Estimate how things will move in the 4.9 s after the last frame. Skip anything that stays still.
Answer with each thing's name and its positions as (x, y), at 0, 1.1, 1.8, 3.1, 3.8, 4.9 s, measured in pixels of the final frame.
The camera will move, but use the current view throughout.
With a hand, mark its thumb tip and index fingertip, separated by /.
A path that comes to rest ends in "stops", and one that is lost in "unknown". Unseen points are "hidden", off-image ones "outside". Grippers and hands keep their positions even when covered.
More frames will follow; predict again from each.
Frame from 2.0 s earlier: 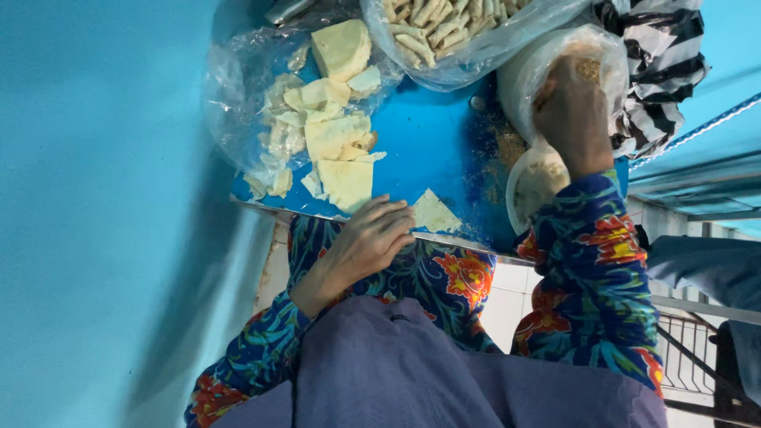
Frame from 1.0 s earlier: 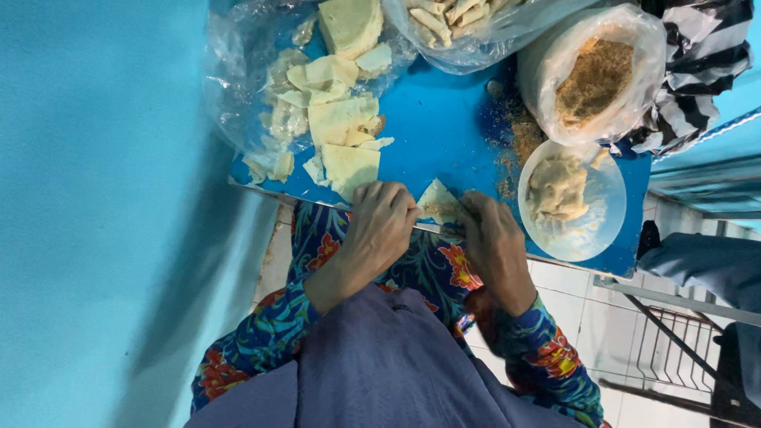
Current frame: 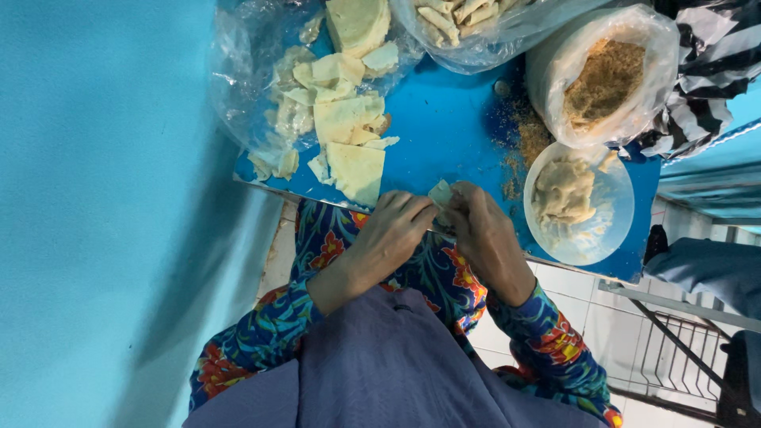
pale yellow pastry wrapper: (441, 199) (442, 196) (450, 181) (454, 194) (449, 187) hidden
thin stack of pale yellow pastry wrappers: (357, 171) (357, 171) (357, 171) (357, 171) (368, 173) (393, 181)
left hand: (427, 225)/(434, 209) (434, 219)/(441, 210) (438, 195)/(439, 194) (436, 213)/(442, 203) (374, 163)/(381, 138) (388, 167)/(389, 162)
right hand: (453, 213)/(459, 193) (456, 206)/(454, 183) (456, 201)/(459, 165) (468, 212)/(467, 186) (468, 190)/(460, 146) (385, 210)/(428, 149)

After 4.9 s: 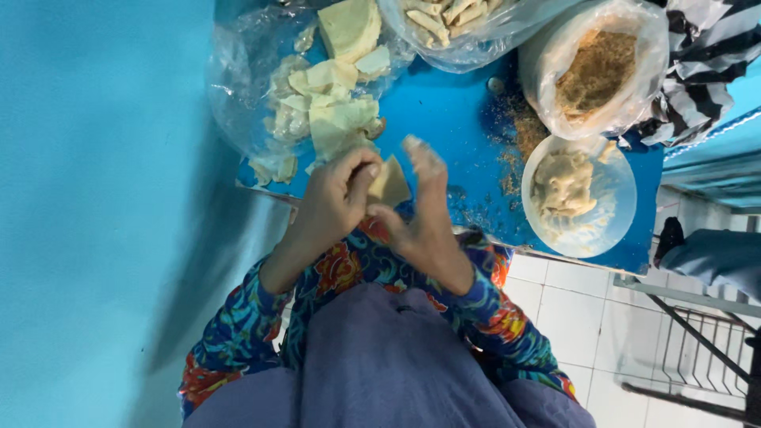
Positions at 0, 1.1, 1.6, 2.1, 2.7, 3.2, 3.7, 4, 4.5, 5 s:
pale yellow pastry wrapper: hidden hidden hidden hidden (459, 187) (446, 195) stops
thin stack of pale yellow pastry wrappers: (388, 183) (438, 180) (383, 169) (398, 183) (400, 192) (373, 164) stops
left hand: (375, 168)/(376, 164) (395, 179)/(402, 160) (362, 169)/(368, 150) (381, 185)/(399, 166) (401, 185)/(397, 168) (428, 232)/(430, 213) (428, 228)/(434, 214) (425, 219)/(431, 201) (419, 220)/(424, 206) (419, 218)/(425, 202)
right hand: (375, 210)/(410, 149) (452, 175)/(470, 114) (459, 185)/(463, 143) (410, 208)/(413, 157) (479, 186)/(487, 157) (489, 215)/(493, 184) (568, 261)/(564, 218) (568, 250)/(562, 222) (483, 207)/(461, 174) (477, 190)/(450, 156)

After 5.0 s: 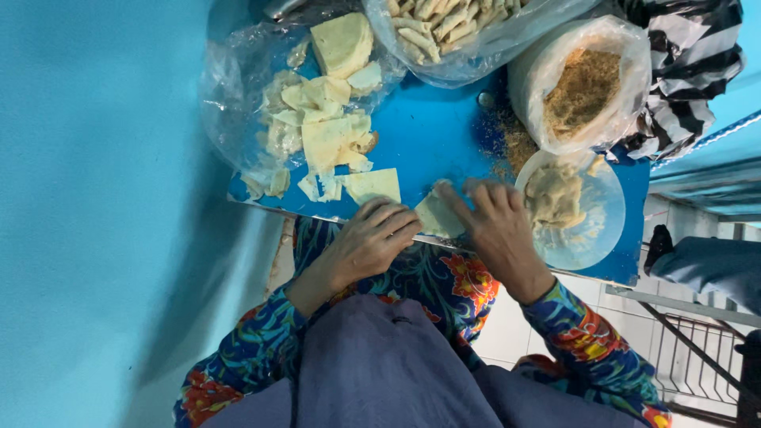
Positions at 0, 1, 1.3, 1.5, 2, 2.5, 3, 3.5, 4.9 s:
pale yellow pastry wrapper: (438, 214) (438, 214) (438, 214) (438, 214) (438, 214) (439, 213) (447, 212) (443, 208) (446, 195)
left hand: (413, 241)/(419, 226) (413, 239)/(418, 226) (410, 244)/(415, 228) (405, 247)/(412, 229) (404, 222)/(396, 207) (410, 218)/(404, 213) (434, 241)/(437, 228) (428, 241)/(436, 223) (442, 208)/(438, 204)
right hand: (470, 215)/(443, 182) (546, 176)/(527, 160) (551, 91)/(562, 69) (553, 69)/(562, 57) (458, 194)/(465, 181) (470, 235)/(466, 218) (473, 221)/(479, 202) (466, 225)/(465, 203) (458, 213)/(460, 180)

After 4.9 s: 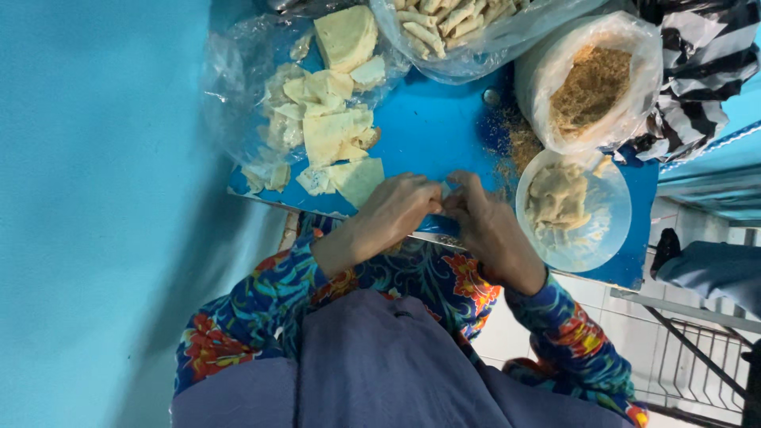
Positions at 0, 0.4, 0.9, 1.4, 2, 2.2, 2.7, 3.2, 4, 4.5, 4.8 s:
pale yellow pastry wrapper: (444, 194) (444, 199) (444, 192) (454, 135) hidden hidden hidden hidden hidden hidden hidden
thin stack of pale yellow pastry wrappers: (358, 180) (358, 180) (358, 180) (367, 184) (407, 175) (424, 181) (446, 199) (440, 196) (359, 170) stops
left hand: (437, 207)/(433, 203) (422, 223)/(426, 215) (439, 220)/(436, 179) (368, 189)/(367, 180) (373, 177)/(373, 163) (398, 183)/(397, 169) (444, 203)/(447, 186) (454, 218)/(440, 202) (427, 250)/(428, 235) (426, 244)/(425, 232) (425, 240)/(425, 226)
right hand: (453, 212)/(454, 180) (454, 225)/(460, 197) (457, 226)/(451, 182) (467, 153)/(479, 99) (425, 191)/(465, 131) (439, 197)/(476, 139) (455, 212)/(493, 163) (459, 213)/(480, 173) (483, 217)/(472, 188) (488, 224)/(471, 197) (544, 266)/(549, 222)

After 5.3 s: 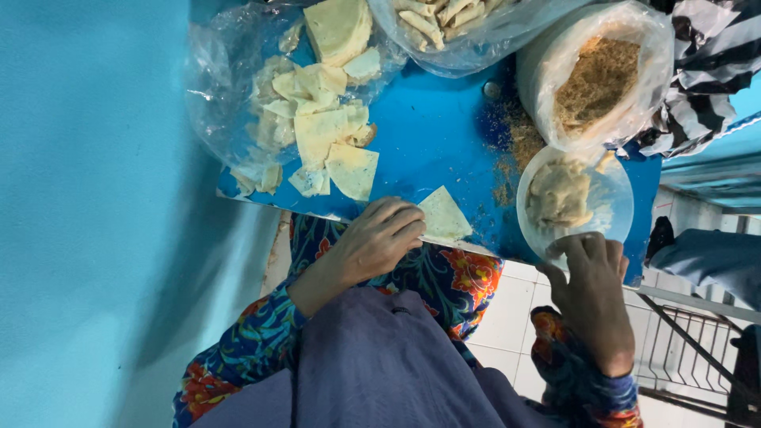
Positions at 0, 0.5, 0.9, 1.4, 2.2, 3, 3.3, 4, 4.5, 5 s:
left hand: (423, 245)/(422, 230) (421, 246)/(420, 231) (418, 246)/(417, 232) (419, 249)/(417, 236) (414, 251)/(415, 236) (398, 253)/(400, 238) (397, 238)/(389, 222) (401, 237)/(395, 233) (423, 254)/(424, 240) (408, 251)/(426, 231)
right hand: (542, 268)/(551, 245) (457, 224)/(437, 189) (461, 226)/(436, 193) (456, 224)/(446, 206) (492, 207)/(479, 187) (557, 87)/(577, 65) (545, 142)/(564, 125) (460, 248)/(461, 233) (462, 237)/(472, 221) (465, 244)/(468, 214)

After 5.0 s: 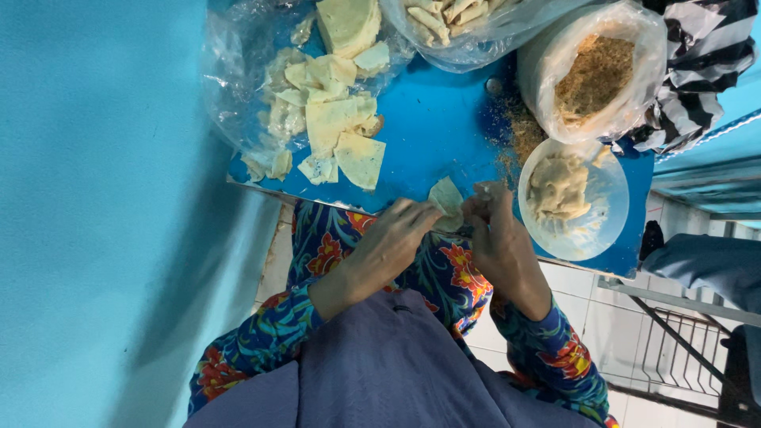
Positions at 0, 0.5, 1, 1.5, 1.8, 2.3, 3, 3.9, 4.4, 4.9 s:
pale yellow pastry wrapper: (446, 203) (445, 200) (446, 193) (450, 189) (452, 191) (450, 187) (451, 202) (470, 143) hidden hidden
thin stack of pale yellow pastry wrappers: (360, 159) (360, 159) (360, 159) (360, 159) (360, 159) (360, 159) (360, 159) (365, 154) (433, 187) (446, 206)
left hand: (421, 229)/(438, 209) (422, 223)/(434, 213) (433, 224)/(442, 215) (438, 206)/(438, 204) (444, 203)/(440, 197) (432, 210)/(438, 200) (432, 224)/(431, 216) (387, 181)/(382, 174) (419, 204)/(418, 191) (432, 236)/(429, 219)
right hand: (477, 219)/(481, 189) (451, 229)/(460, 197) (456, 211)/(459, 182) (460, 208)/(461, 176) (465, 216)/(466, 185) (465, 205)/(466, 180) (472, 224)/(470, 197) (495, 148)/(497, 103) (512, 189)/(503, 161) (478, 205)/(442, 169)

